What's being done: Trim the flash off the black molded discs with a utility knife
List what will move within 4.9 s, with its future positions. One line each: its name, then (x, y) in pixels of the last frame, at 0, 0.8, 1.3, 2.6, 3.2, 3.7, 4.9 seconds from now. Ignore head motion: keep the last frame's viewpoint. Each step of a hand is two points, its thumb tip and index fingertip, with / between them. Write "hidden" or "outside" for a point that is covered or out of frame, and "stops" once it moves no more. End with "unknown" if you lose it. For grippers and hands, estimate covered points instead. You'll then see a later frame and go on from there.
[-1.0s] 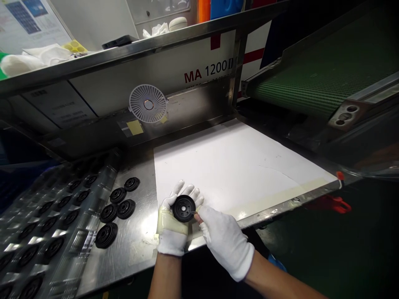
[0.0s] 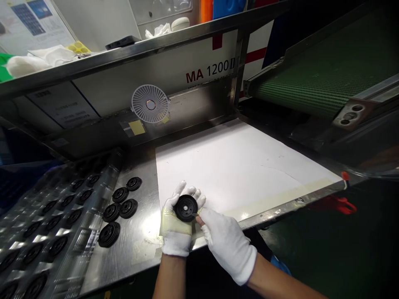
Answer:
utility knife: (199, 216) (240, 173) (251, 171) (238, 209) (238, 211) (236, 211) (246, 212)
black molded disc: (186, 208) (183, 209) (200, 212) (194, 233) (196, 233) (196, 234) (197, 229)
left hand: (180, 194)/(182, 185) (171, 195)/(176, 185) (187, 203)/(192, 183) (185, 206)/(210, 226) (183, 207)/(213, 225) (185, 208)/(212, 232) (203, 227)/(198, 215)
right hand: (202, 217)/(201, 224) (243, 176)/(233, 166) (254, 174)/(246, 166) (203, 218)/(211, 228) (206, 216)/(218, 246) (207, 217)/(217, 246) (215, 209)/(223, 214)

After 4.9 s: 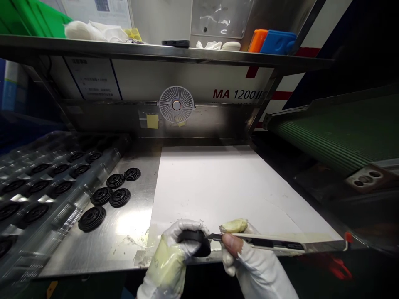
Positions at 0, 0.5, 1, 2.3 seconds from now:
utility knife: (257, 242) (253, 247) (251, 247) (270, 222)
black molded disc: (195, 243) (196, 245) (196, 246) (202, 263)
left hand: (203, 242)/(200, 228) (208, 243)/(200, 233) (205, 241)/(199, 233) (206, 265)/(211, 245)
right hand: (224, 228)/(228, 235) (215, 232)/(217, 238) (218, 235)/(218, 238) (241, 224)/(238, 225)

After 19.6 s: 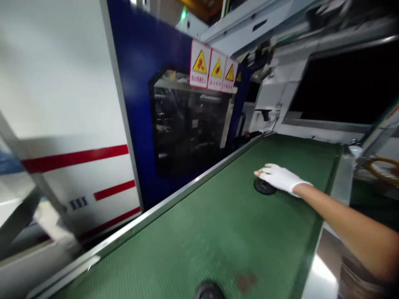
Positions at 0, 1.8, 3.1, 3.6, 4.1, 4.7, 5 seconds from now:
black molded disc: (265, 186) (249, 226) hidden hidden hidden hidden hidden
right hand: (256, 171)/(259, 174) (253, 217)/(250, 213) unknown

